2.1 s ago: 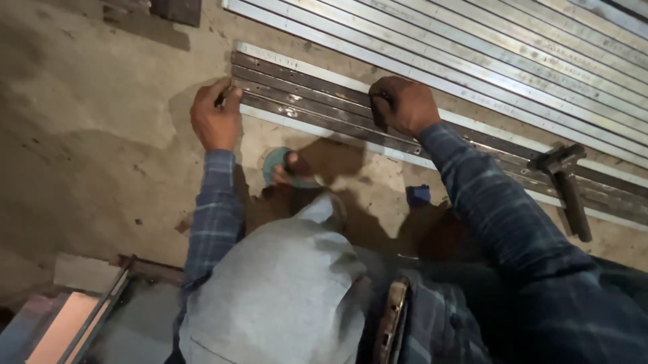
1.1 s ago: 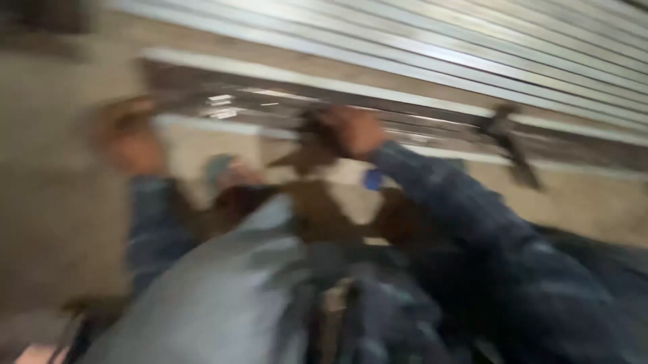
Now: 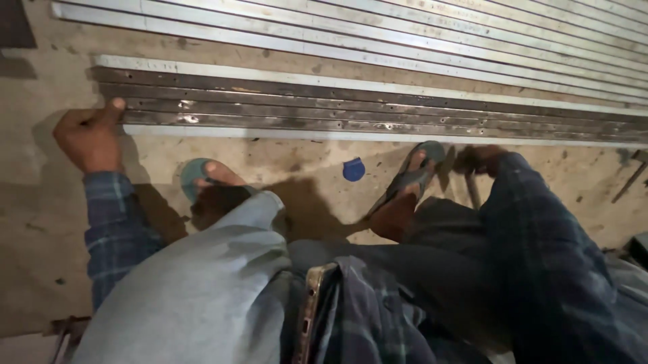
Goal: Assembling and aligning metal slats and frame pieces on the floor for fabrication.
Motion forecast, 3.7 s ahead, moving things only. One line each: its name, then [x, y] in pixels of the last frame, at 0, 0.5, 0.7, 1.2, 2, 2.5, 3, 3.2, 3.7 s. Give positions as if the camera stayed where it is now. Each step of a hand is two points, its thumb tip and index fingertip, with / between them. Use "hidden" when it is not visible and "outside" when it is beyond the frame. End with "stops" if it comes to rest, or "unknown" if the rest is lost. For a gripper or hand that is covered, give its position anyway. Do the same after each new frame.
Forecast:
bundle of dark drilled metal strips: [405, 118] [343, 133] [349, 141] [350, 139] [381, 142] [352, 132] [356, 127] [353, 129] [389, 131]
short dark metal punch: [110, 125] [83, 108] [75, 111] [74, 112] [66, 110] [61, 109] [70, 103] [77, 98] [93, 85]
left hand: [120, 108]/[105, 116] [113, 90]/[96, 94] [108, 100]/[84, 90] [107, 105]/[83, 95] [84, 90]/[75, 92] [81, 89]/[71, 89] [93, 91]/[82, 84] [94, 91]/[82, 84] [119, 76]/[108, 75]
right hand: [467, 152]/[469, 160] [335, 135]/[342, 111] [314, 145]/[315, 122] [317, 143]/[314, 122] [357, 144]/[361, 127] [365, 135]/[365, 119] [366, 134]/[361, 124] [361, 135]/[354, 119] [342, 126]/[331, 114]

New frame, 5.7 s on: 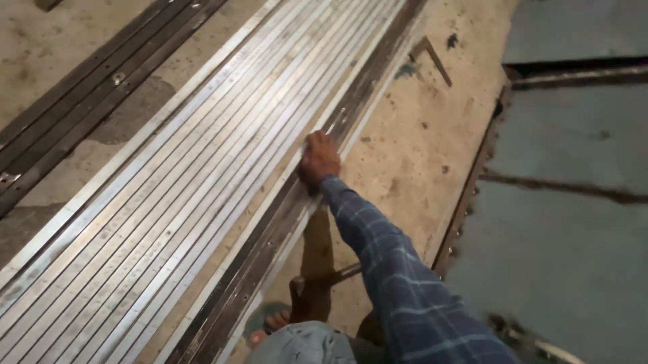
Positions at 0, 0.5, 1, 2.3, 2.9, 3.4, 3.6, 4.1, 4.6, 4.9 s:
bundle of dark drilled metal strips: [289, 212] [288, 193] [287, 176] [239, 158] [236, 169] [201, 218] stops
short dark metal punch: hidden hidden hidden hidden hidden hidden hidden [30, 218] [74, 237] [50, 253]
thin pointed marking tool: hidden hidden hidden hidden hidden hidden hidden [7, 236] [32, 256] [25, 265]
right hand: [306, 153]/[307, 142] [334, 127]/[346, 119] [336, 107]/[342, 99] [288, 135]/[290, 119] [278, 134]/[284, 118] [68, 214]/[52, 205] [29, 241]/[16, 227] [7, 269]/outside [39, 254]/[27, 248] [31, 268]/[14, 263]

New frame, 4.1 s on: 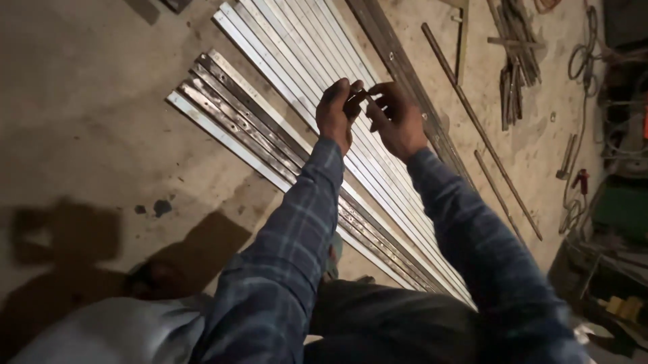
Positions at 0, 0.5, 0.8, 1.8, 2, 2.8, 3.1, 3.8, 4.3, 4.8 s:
short dark metal punch: [356, 98] [316, 116] [335, 115] [351, 106] hidden hidden hidden [305, 124] stops
thin pointed marking tool: [369, 97] [349, 111] [368, 119] [370, 115] [372, 116] [377, 120] [364, 130] [332, 154] [332, 152] [347, 149]
left hand: [342, 84]/[346, 82] [326, 111]/[323, 109] [345, 114]/[336, 112] [338, 80]/[362, 85] [346, 92]/[360, 98] [364, 116]/[371, 119] [344, 125]/[347, 124] [318, 130]/[311, 140] [319, 132]/[315, 142] [321, 133]/[316, 141]
right hand: [370, 109]/[372, 95] [356, 117]/[357, 108] [370, 124]/[365, 109] [366, 123]/[367, 106] [358, 120]/[359, 100] [383, 101]/[377, 120] [351, 117]/[350, 116] [334, 173]/[327, 155] [335, 168]/[330, 150] [347, 161]/[346, 145]

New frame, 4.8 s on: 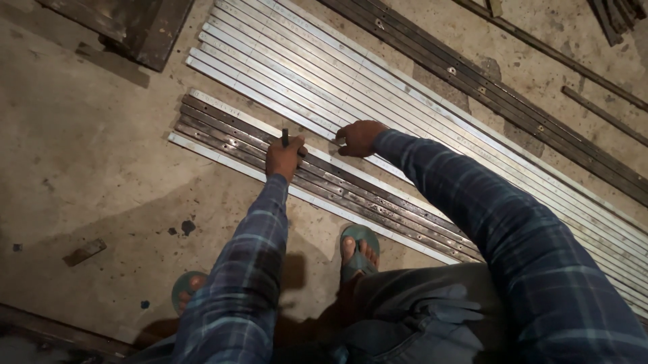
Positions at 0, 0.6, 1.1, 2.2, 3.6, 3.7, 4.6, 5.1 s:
left hand: [302, 137]/[303, 146] [303, 138]/[304, 146] [299, 138]/[301, 143] [304, 121]/[314, 136] [324, 155]/[322, 151] stops
right hand: [339, 154]/[338, 139] [339, 157]/[337, 142] [340, 156]/[338, 140] [339, 151]/[336, 137] [344, 150]/[334, 144] [346, 152]/[335, 146] [348, 156]/[335, 149] [352, 156]/[338, 148]

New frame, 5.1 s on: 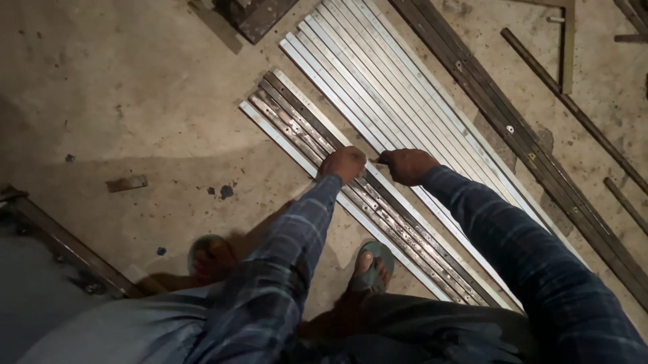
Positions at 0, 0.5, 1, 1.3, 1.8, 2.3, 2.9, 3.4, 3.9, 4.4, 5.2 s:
bundle of dark drilled metal strips: [387, 216] [387, 216] [387, 216] [387, 216] [387, 216] [387, 216] [387, 216] [387, 216] [380, 207] stops
thin pointed marking tool: [378, 161] [378, 161] [377, 160] [376, 160] [378, 163] [379, 160] [380, 163] [340, 143] [335, 132] stops
left hand: [365, 158]/[365, 161] [365, 157]/[364, 160] [363, 157]/[364, 161] [363, 157]/[363, 161] [363, 169]/[362, 165] [314, 181]/[318, 169] [293, 145]/[279, 139] [264, 91]/[257, 88] [265, 85]/[255, 87] [260, 84]/[252, 73] [258, 80]/[250, 76]
right hand: [392, 170]/[380, 160] [395, 168]/[381, 159] [393, 168]/[381, 159] [394, 169]/[381, 159] [394, 171]/[382, 163] [395, 171]/[382, 162] [397, 173]/[383, 164] [343, 148]/[340, 141] [324, 144]/[332, 138] [325, 138]/[335, 131] [327, 144]/[339, 135]

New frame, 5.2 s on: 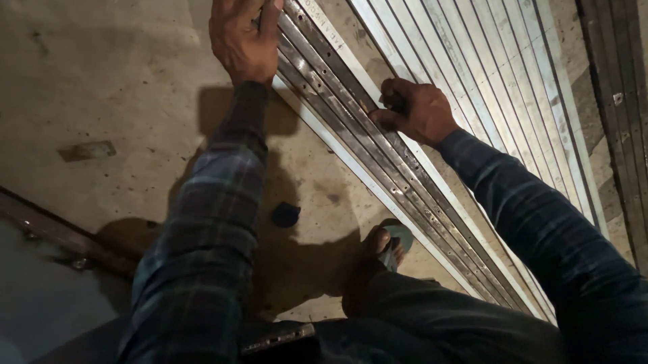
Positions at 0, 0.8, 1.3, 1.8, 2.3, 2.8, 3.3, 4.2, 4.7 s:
left hand: [277, 0]/outside [261, 21]/[250, 11] [260, 14]/[249, 15] [255, 8]/[246, 10] [253, 12]/[244, 11] [252, 7]/[243, 7] [251, 12]/[243, 11] [250, 13]/[244, 16] [252, 12]/[245, 16]

